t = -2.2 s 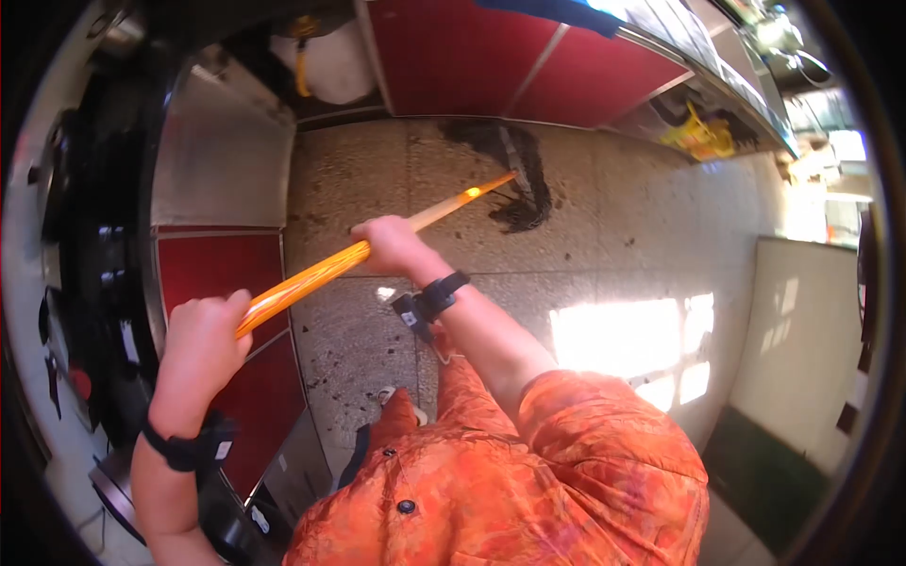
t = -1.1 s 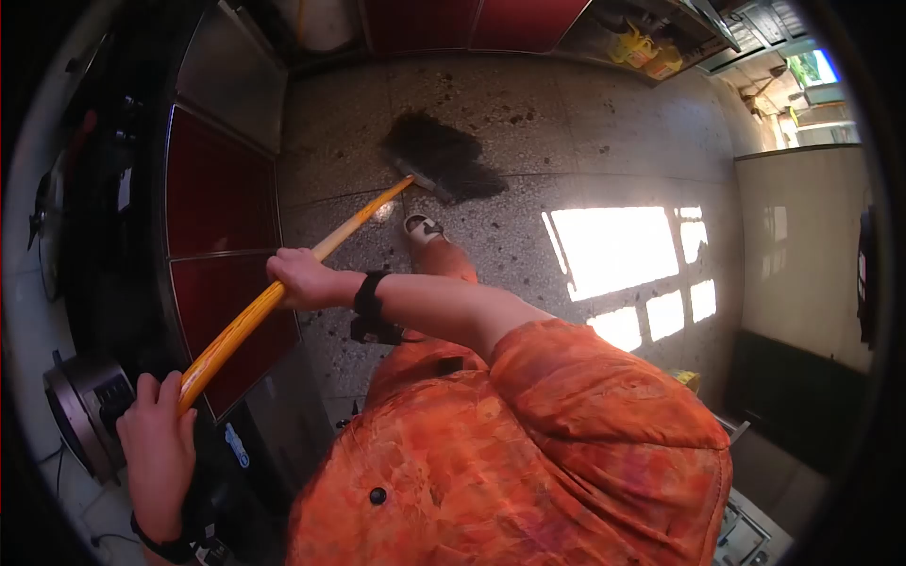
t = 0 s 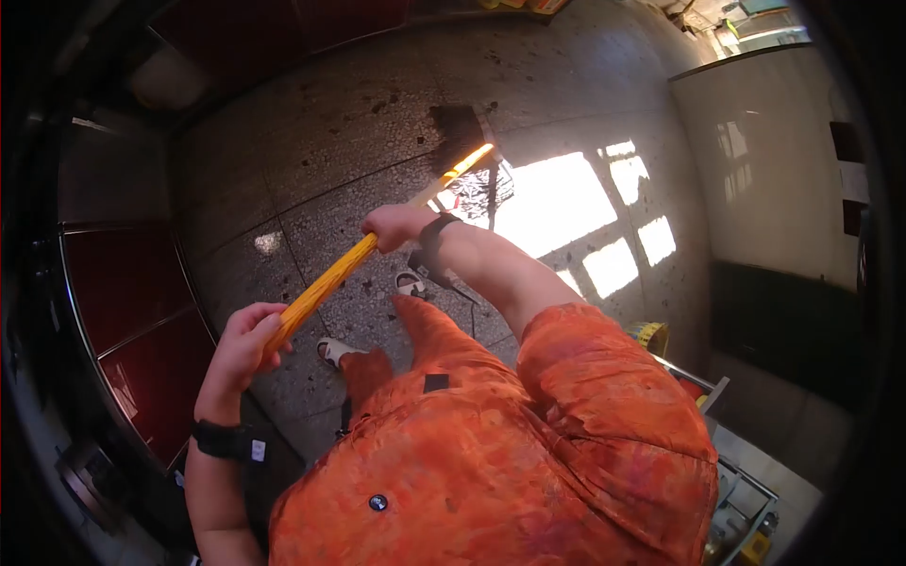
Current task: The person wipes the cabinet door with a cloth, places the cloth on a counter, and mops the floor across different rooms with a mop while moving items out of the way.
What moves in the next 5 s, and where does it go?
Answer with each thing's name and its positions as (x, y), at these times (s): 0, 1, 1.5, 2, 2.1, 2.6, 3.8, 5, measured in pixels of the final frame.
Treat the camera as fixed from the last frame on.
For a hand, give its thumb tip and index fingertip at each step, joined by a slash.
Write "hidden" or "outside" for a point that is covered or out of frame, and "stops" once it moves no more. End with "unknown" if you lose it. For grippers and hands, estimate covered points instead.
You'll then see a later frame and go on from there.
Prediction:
string mop with yellow-orange handle: (413, 205) (287, 400) (381, 324) (512, 278) (501, 288) (327, 383) (522, 62) (208, 176)
left hand: (280, 312)/(289, 310) (180, 522)/(182, 515) (259, 441)/(259, 429) (476, 333)/(471, 321) (448, 357)/(445, 339) (204, 517)/(201, 491) (415, 106)/(412, 100) (75, 332)/(75, 304)
right hand: (385, 245)/(372, 238) (248, 438)/(245, 431) (348, 354)/(341, 347) (505, 270)/(497, 274) (489, 275)/(485, 280) (294, 365)/(296, 357) (487, 188)/(483, 188) (196, 204)/(203, 209)

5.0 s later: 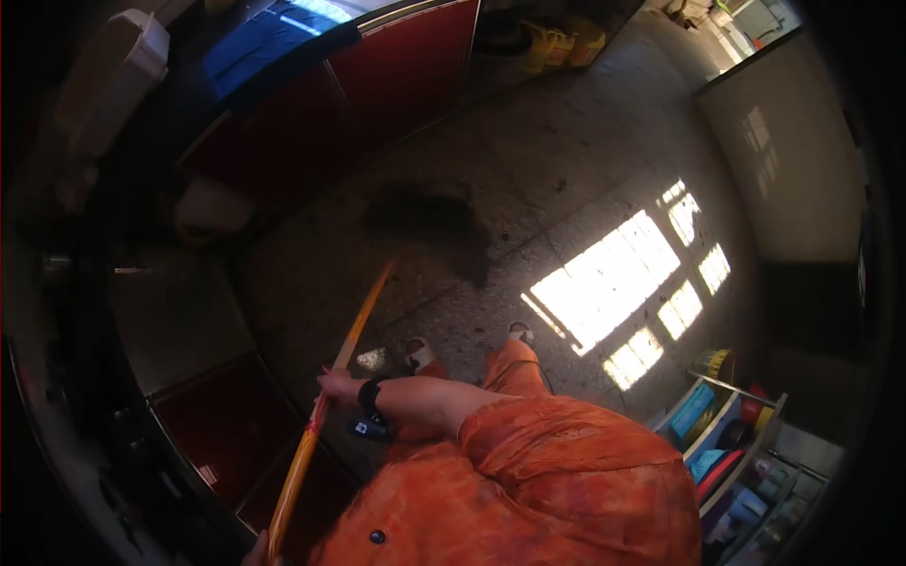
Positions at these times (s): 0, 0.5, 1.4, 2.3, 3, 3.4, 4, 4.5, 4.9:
string mop with yellow-orange handle: (341, 361) (414, 212) (618, 111) (615, 206) (735, 104) (726, 70) (713, 38) (715, 20) (686, 32)
left hand: (278, 558)/(262, 534) (322, 398)/(305, 363) (578, 131)/(578, 107) (598, 298)/(572, 267) (733, 136)/(721, 128) (731, 88)/(726, 86) (719, 50)/(714, 49) (718, 20)/(709, 17) (701, 14)/(690, 8)
right hand: (320, 374)/(326, 372) (383, 237)/(382, 240) (585, 120)/(585, 120) (570, 217)/(573, 217) (723, 118)/(716, 124) (713, 77)/(708, 82) (703, 44)/(701, 46) (704, 22)/(698, 24) (672, 31)/(671, 30)

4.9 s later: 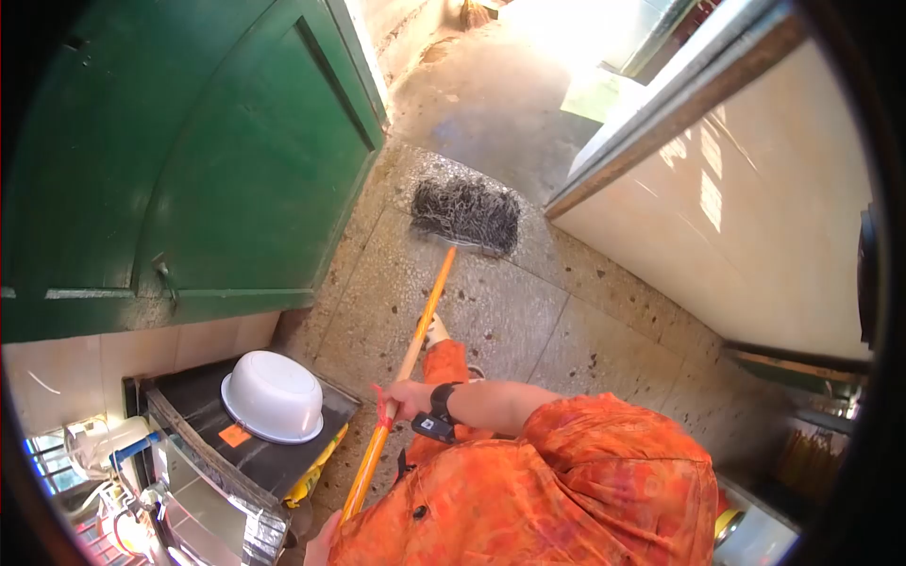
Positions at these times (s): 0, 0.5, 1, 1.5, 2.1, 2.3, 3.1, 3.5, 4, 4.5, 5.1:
string mop with yellow-orange handle: (406, 366) (409, 246) (457, 64) (476, 48) (474, 40) (475, 40) (453, 55) (379, 186) (395, 426) (401, 432) (400, 434)
left hand: (352, 530)/(333, 500) (353, 400)/(334, 368) (419, 130)/(409, 119) (436, 154)/(424, 148) (449, 138)/(439, 135) (446, 144)/(436, 140) (425, 197)/(412, 190) (261, 462)/(254, 465) outside outside outside
right hand: (380, 393)/(379, 391) (392, 280)/(389, 280) (448, 96)/(444, 95) (456, 61)/(457, 65) (461, 65)/(464, 65) (462, 60)/(466, 61) (447, 56)/(451, 62) (389, 176)/(390, 179) (371, 384)/(377, 384) (371, 394)/(373, 393) (393, 415)/(398, 416)

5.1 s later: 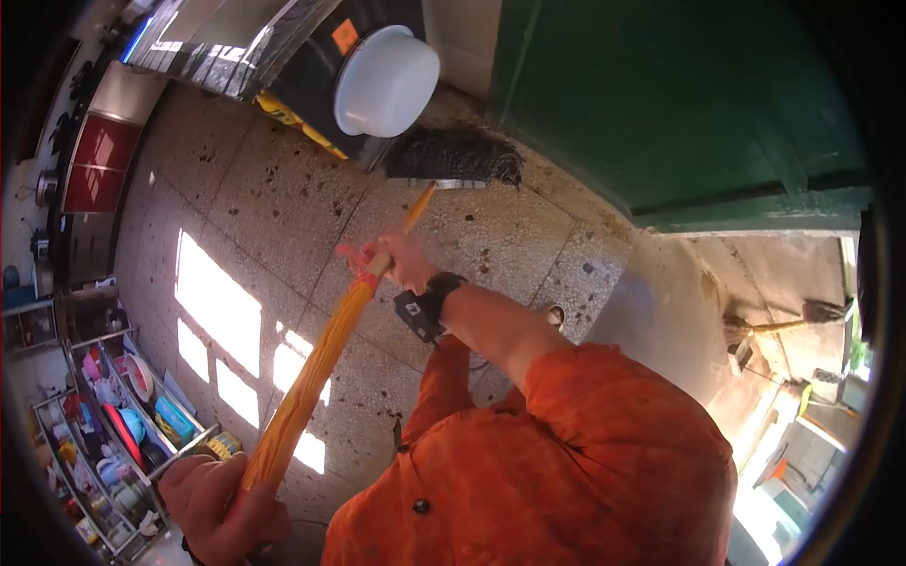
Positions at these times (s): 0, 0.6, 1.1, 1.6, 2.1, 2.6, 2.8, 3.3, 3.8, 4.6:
string mop with yellow-orange handle: (382, 260) (694, 254) (745, 314) (773, 383) (788, 444) (719, 482) (734, 471) (780, 438) (798, 478) (671, 561)
left hand: (259, 485)/(262, 478) (850, 264)/(848, 239) (767, 269)/(766, 266) unknown
right hand: (381, 231)/(377, 235) (618, 209)/(615, 215) (715, 290)/(709, 297) unknown

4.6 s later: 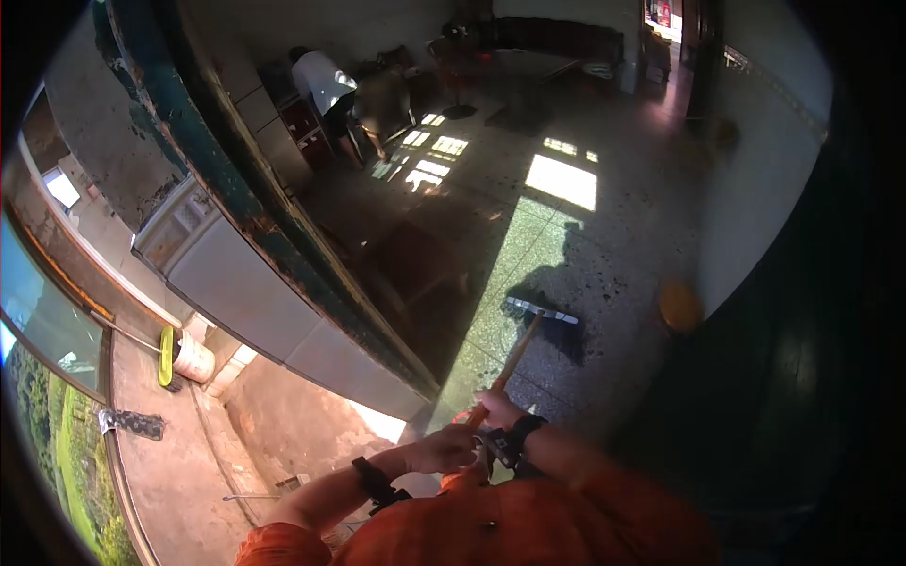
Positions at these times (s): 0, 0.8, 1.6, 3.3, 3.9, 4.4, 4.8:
string mop with yellow-orange handle: (501, 379) (555, 200) (558, 128) (584, 68) (599, 61) (599, 54) (600, 49)
left hand: (467, 453)/(463, 452) (547, 224)/(556, 223) (559, 140)/(555, 140) (587, 73)/(587, 74) (606, 63)/(605, 64) (611, 54)/(605, 56) (610, 45)/(604, 48)
right hand: (472, 387)/(480, 382) (541, 224)/(540, 229) (583, 139)/(583, 151) (645, 134)/(646, 136) (609, 63)/(607, 68) (608, 55)/(606, 57) (608, 48)/(607, 51)

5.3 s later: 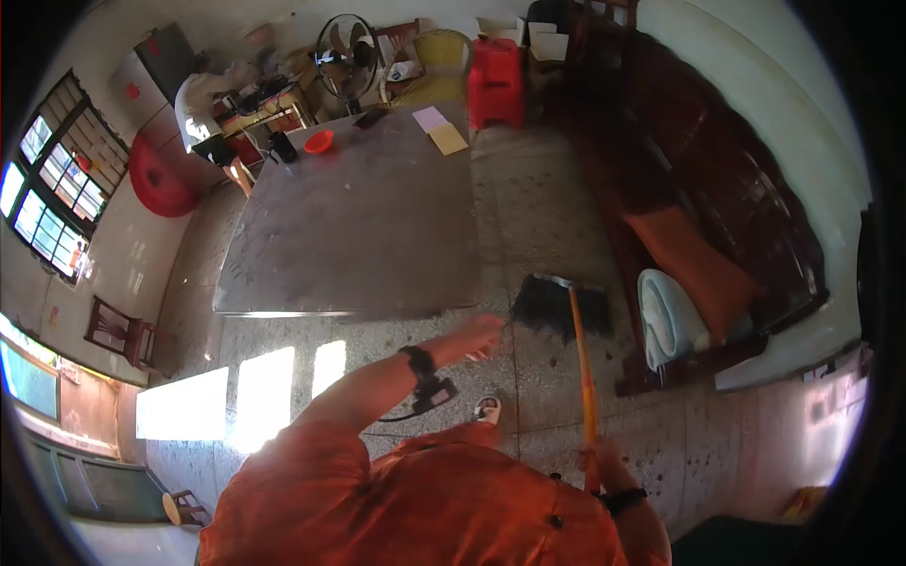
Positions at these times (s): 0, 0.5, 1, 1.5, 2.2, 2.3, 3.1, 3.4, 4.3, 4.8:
string mop with yellow-orange handle: (585, 368) (591, 273) (593, 174) (566, 111) (551, 50) (547, 44) (540, 57) (527, 55) (522, 53) (555, 63)
left hand: (502, 329)/(500, 324) (522, 286)/(524, 282) (535, 220)/(534, 218) (498, 167)/(495, 171) (499, 69)/(496, 72) (494, 64)/(491, 68) (388, 107)/(382, 110) (355, 129)/(348, 129) (339, 131)/(340, 129) (361, 112)/(356, 113)
right hand: (585, 442)/(584, 442) (612, 357)/(611, 353) (606, 210)/(607, 212) (572, 126)/(573, 129) (567, 29)/(560, 39) (567, 22)/(559, 30) (561, 24)/(561, 24) (542, 13)/(540, 13) (532, 9)/(531, 9) (569, 18)/(568, 17)

